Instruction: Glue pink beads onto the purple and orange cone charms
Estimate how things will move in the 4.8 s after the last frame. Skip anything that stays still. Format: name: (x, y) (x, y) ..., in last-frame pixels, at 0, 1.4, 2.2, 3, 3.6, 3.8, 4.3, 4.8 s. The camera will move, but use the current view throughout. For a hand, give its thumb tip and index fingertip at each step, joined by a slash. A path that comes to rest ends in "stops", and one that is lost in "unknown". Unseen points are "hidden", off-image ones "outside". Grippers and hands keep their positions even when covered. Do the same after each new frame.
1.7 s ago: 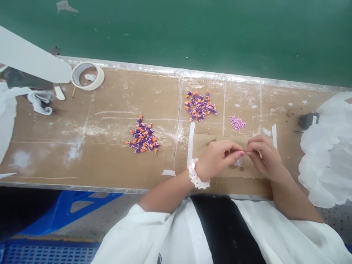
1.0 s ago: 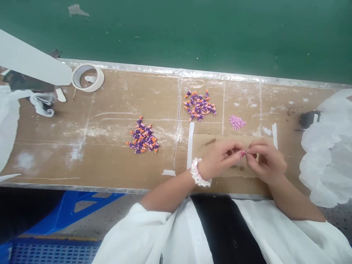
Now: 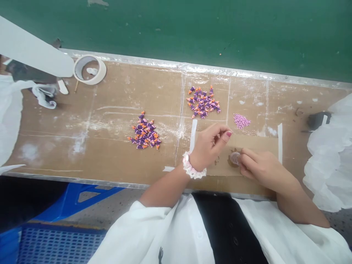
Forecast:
purple and orange cone charm: hidden hidden (232, 131) (245, 147) (247, 152) (248, 153) stops
thin glue applicator pick: (239, 155) hidden hidden (255, 153) (253, 156) stops
left hand: (231, 133)/(230, 136) (152, 126)/(152, 129) (237, 131)/(231, 130) (248, 145)/(242, 151) (250, 150)/(246, 153) (252, 150)/(246, 154) (253, 152)/(246, 155) (255, 154)/(245, 157)

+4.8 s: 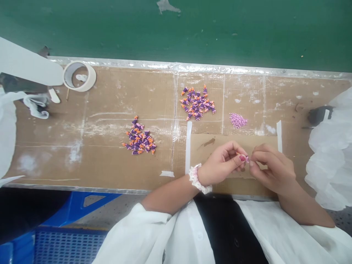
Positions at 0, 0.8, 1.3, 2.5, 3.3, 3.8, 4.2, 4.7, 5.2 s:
purple and orange cone charm: (246, 158) (245, 156) (209, 120) (246, 149) (245, 152) (248, 156) (247, 157) (248, 159) (228, 134)
thin glue applicator pick: (250, 158) (249, 156) (246, 126) (249, 149) (248, 152) (252, 156) (250, 156) (244, 157) (239, 157)
left hand: (252, 158)/(242, 159) (246, 153)/(242, 155) (210, 120)/(205, 103) (248, 152)/(247, 153) (249, 154)/(244, 155) (251, 157)/(248, 160) (248, 156)/(246, 159) (248, 159)/(248, 159) (230, 134)/(229, 138)
right hand: (250, 160)/(252, 165) (249, 157)/(250, 159) (251, 129)/(249, 129) (252, 150)/(251, 152) (247, 154)/(249, 154) (249, 157)/(252, 158) (248, 157)/(253, 162) (251, 158)/(255, 163) (242, 163)/(245, 172)

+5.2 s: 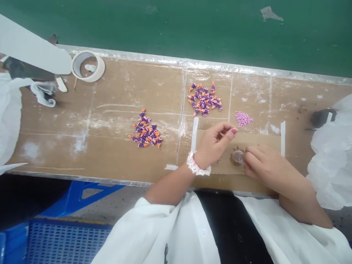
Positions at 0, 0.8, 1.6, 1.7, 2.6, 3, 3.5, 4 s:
thin glue applicator pick: (243, 154) (250, 158) hidden hidden (256, 160) (252, 160) stops
left hand: (238, 130)/(235, 135) (191, 127)/(195, 129) (146, 116)/(144, 118) (145, 113)/(145, 117) (253, 152)/(244, 156) (255, 154)/(246, 158) stops
right hand: (246, 160)/(249, 169) (252, 159)/(254, 163) (255, 160)/(255, 164) (255, 160)/(255, 165) (258, 159)/(261, 166) (253, 159)/(257, 167) stops

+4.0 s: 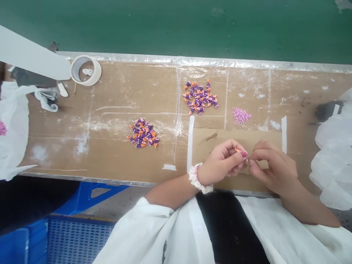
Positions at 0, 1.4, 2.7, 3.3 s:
purple and orange cone charm: (245, 155) (246, 158) (217, 129) (218, 130)
thin glue applicator pick: (249, 159) (251, 160) (248, 121) (248, 121)
left hand: (251, 154)/(242, 156) (251, 154)/(244, 159) (217, 127)/(216, 114) (220, 129)/(219, 126)
right hand: (251, 158)/(253, 164) (251, 159)/(254, 169) (253, 123)/(248, 123) (252, 122)/(250, 127)

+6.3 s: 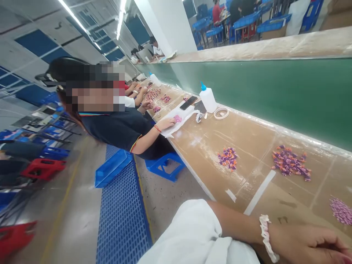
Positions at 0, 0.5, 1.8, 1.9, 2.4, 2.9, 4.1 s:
pile of purple and orange cone charms: (290, 163) (290, 163) (308, 121) (324, 127) stops
pile of purple and orange cone charms: (228, 158) (228, 158) (228, 158) (228, 158) (228, 158) (228, 159) (265, 166)
left hand: outside (267, 161)/(263, 166) (254, 158)/(252, 165) (255, 160)/(253, 167) (255, 164)/(255, 169) (275, 253)/(275, 241) (274, 226)/(272, 227)

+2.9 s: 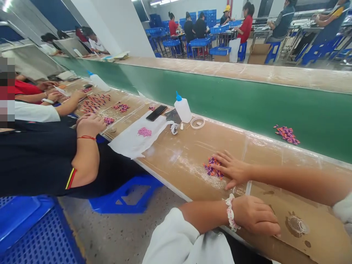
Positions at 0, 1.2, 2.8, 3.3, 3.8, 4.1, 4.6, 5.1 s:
pile of purple and orange cone charms: (215, 167) (247, 165) stops
purple and orange cone charm: hidden hidden hidden hidden hidden hidden (310, 200) (320, 223)
left hand: (275, 240)/(270, 229) (270, 216)/(268, 218) (268, 207)/(267, 208) (259, 182)/(254, 184) (249, 162)/(243, 168) (250, 164)/(244, 169) (291, 193)/(282, 201) (327, 219)/(314, 226)
right hand: (226, 190)/(211, 165) (262, 158)/(264, 161) (298, 130)/(288, 134) (253, 154)/(251, 155) (244, 156)/(243, 156) (251, 152)/(251, 153) (314, 199)/(301, 197) (323, 233)/(324, 225)

